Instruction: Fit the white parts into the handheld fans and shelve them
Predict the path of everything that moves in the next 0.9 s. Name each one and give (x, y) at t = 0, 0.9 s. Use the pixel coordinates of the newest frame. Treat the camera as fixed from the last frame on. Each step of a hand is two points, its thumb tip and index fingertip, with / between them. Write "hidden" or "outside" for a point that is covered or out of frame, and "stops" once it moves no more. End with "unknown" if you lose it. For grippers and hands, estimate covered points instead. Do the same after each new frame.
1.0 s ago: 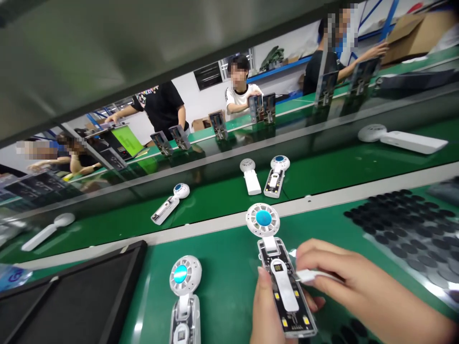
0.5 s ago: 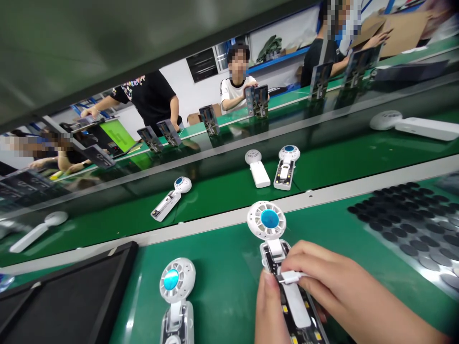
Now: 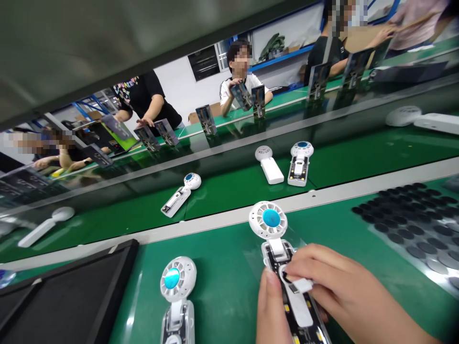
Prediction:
white handheld fan with blue center: (283, 268) (288, 281)
white charging cable plug: (302, 285) (329, 293)
left hand: (273, 263)/(287, 265) (291, 279)/(288, 267)
right hand: (308, 273)/(287, 285) (332, 285)/(347, 319)

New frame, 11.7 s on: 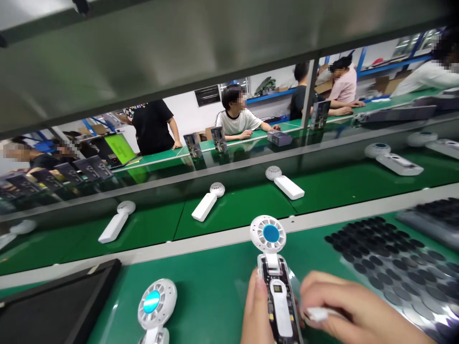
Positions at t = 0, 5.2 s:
white charging cable plug: (318, 313) (338, 331)
right hand: (308, 317)/(312, 339) (331, 325)/(311, 335)

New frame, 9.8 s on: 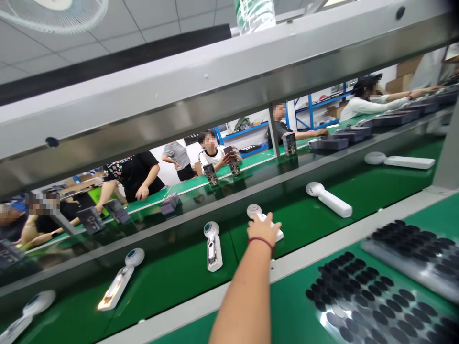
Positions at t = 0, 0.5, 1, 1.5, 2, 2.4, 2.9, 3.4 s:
white handheld fan with blue center: (264, 222) (267, 250) (267, 317) outside outside outside outside outside
left hand: (274, 225)/(265, 217) (266, 255)/(253, 238) unknown

